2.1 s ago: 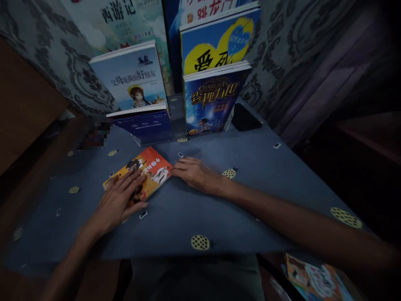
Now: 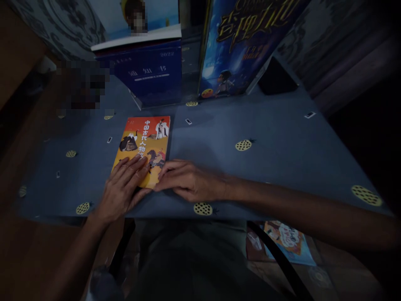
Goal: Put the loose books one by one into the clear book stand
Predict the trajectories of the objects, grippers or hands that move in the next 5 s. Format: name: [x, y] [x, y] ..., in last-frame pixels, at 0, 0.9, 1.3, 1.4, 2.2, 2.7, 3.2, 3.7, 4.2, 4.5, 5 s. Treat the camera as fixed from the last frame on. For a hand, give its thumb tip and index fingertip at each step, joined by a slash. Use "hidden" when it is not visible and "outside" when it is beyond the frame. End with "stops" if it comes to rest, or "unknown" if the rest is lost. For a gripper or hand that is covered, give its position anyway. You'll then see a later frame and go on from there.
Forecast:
orange illustrated storybook: [142, 150] [140, 154] [140, 153] [140, 156] [150, 155] [150, 155] [150, 148] [154, 121] [150, 87] [140, 60] [136, 61]
left hand: [149, 186]/[154, 165] [134, 145]/[135, 132] [124, 133]/[120, 123] [125, 133]/[122, 128] [128, 132]/[128, 131] [128, 133]/[126, 131] [126, 126]/[125, 123] [126, 97]/[127, 93] [114, 51]/[117, 53] [87, 10]/[95, 13] [80, 6]/[90, 17]
right hand: [170, 183]/[153, 196] [152, 156]/[152, 137] [150, 161]/[153, 134] [151, 161]/[154, 134] [161, 143]/[162, 120] [163, 143]/[160, 119] [161, 133]/[163, 124] [166, 103]/[168, 104] [163, 69]/[167, 73] [159, 44]/[159, 44] [158, 37]/[162, 54]

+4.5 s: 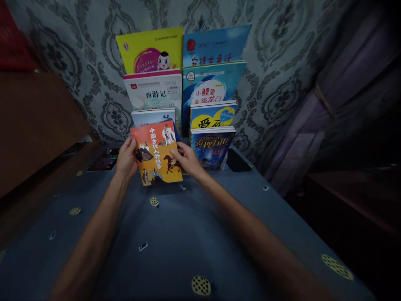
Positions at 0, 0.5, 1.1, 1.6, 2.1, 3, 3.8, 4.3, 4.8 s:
orange illustrated storybook: [157, 154] [155, 154] [145, 156] [99, 134] [84, 127] [84, 127] [133, 134] [148, 141] [149, 144]
dark blue booklet with white lettering: [177, 134] [177, 134] [174, 145] [171, 154] [156, 155] [157, 151] [158, 168] stops
left hand: [139, 137]/[140, 135] [136, 136]/[137, 136] [124, 135]/[126, 133] [72, 120]/[80, 122] [54, 119]/[61, 117] [54, 120]/[58, 118] [102, 129]/[107, 126] [120, 133]/[124, 127] [124, 136]/[128, 132]
right hand: [169, 150]/[168, 147] [168, 148]/[169, 151] [177, 152]/[180, 142] [180, 145]/[185, 138] [168, 147]/[170, 146] [160, 159]/[157, 158] [160, 154]/[159, 145] unknown

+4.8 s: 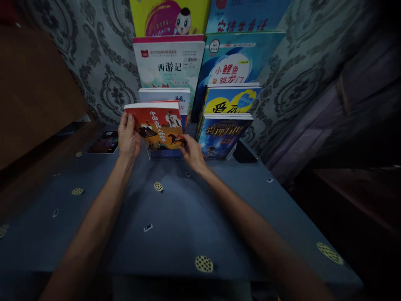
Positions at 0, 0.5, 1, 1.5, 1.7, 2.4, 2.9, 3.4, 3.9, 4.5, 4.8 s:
orange illustrated storybook: [157, 126] [160, 128] [165, 139] stops
left hand: [130, 115]/[134, 111] [134, 117]/[137, 113] [145, 123]/[145, 123] [145, 127]/[149, 126] [145, 128]/[149, 129] [144, 128]/[147, 121] [145, 129]/[148, 122] [146, 129]/[148, 122] [146, 130]/[148, 121] [146, 132]/[147, 122] [149, 134]/[147, 122]
right hand: [180, 147]/[176, 137] [181, 147]/[178, 135] [180, 147]/[181, 143] [183, 145]/[182, 139] [183, 145]/[183, 139] [184, 139]/[184, 123] [184, 140]/[183, 125] [183, 143]/[182, 129] [183, 143]/[182, 128] [184, 141]/[181, 131] [183, 142]/[181, 136]

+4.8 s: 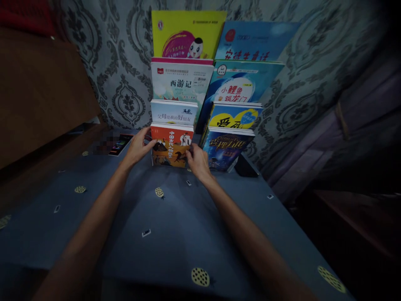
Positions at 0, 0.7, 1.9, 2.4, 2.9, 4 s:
black animal book with lion cover: [113, 145] [113, 145] [112, 145] [113, 149] [113, 149] [127, 172]
left hand: [156, 140]/[155, 128] [155, 140]/[155, 130] [126, 155]/[120, 152] [121, 158]/[115, 159] [120, 159]/[120, 158] [129, 174]/[125, 167]
right hand: [187, 151]/[186, 145] [188, 150]/[186, 143] [183, 145]/[179, 130] [152, 192]/[147, 193] [155, 205]/[152, 208] [157, 200]/[152, 202]

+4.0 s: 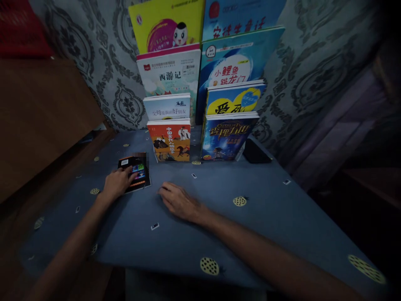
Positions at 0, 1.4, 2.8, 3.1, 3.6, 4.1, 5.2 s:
black animal book with lion cover: [133, 172] [178, 202] [183, 179] [181, 171] [180, 189] [180, 195] [180, 198]
left hand: [136, 174]/[132, 168] [165, 187]/[167, 180] [164, 183]/[163, 192] [164, 166]/[160, 178] [166, 176]/[160, 184] [168, 186]/[169, 180] [168, 182]/[170, 171]
right hand: [163, 196]/[159, 198] [188, 189]/[186, 190] [208, 170]/[193, 172] [200, 176]/[195, 171] [193, 180]/[194, 183] [190, 185]/[193, 187] [185, 181]/[181, 173]

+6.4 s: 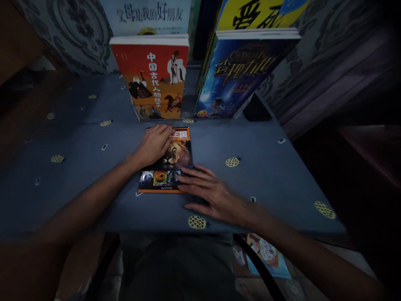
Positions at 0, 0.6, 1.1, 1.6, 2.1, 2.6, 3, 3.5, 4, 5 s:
black animal book with lion cover: [167, 161] [167, 161] [154, 164] [141, 154] [142, 154] [142, 155] [140, 158] [136, 159] [135, 157] [131, 160]
left hand: [171, 137]/[175, 134] [172, 138]/[175, 136] [167, 148]/[165, 145] [164, 162]/[168, 151] [172, 153]/[167, 153] [174, 155]/[170, 152] [148, 158]/[151, 151] [132, 198]/[136, 171] [134, 194]/[137, 176] [130, 190]/[136, 179]
right hand: [184, 202]/[174, 187] [189, 150]/[183, 143] [186, 147]/[178, 144] [185, 142]/[176, 137] [187, 143]/[176, 137] [187, 145]/[176, 140] [179, 156]/[171, 158] [170, 137]/[165, 142] [159, 168]/[145, 169] [150, 199]/[136, 201]

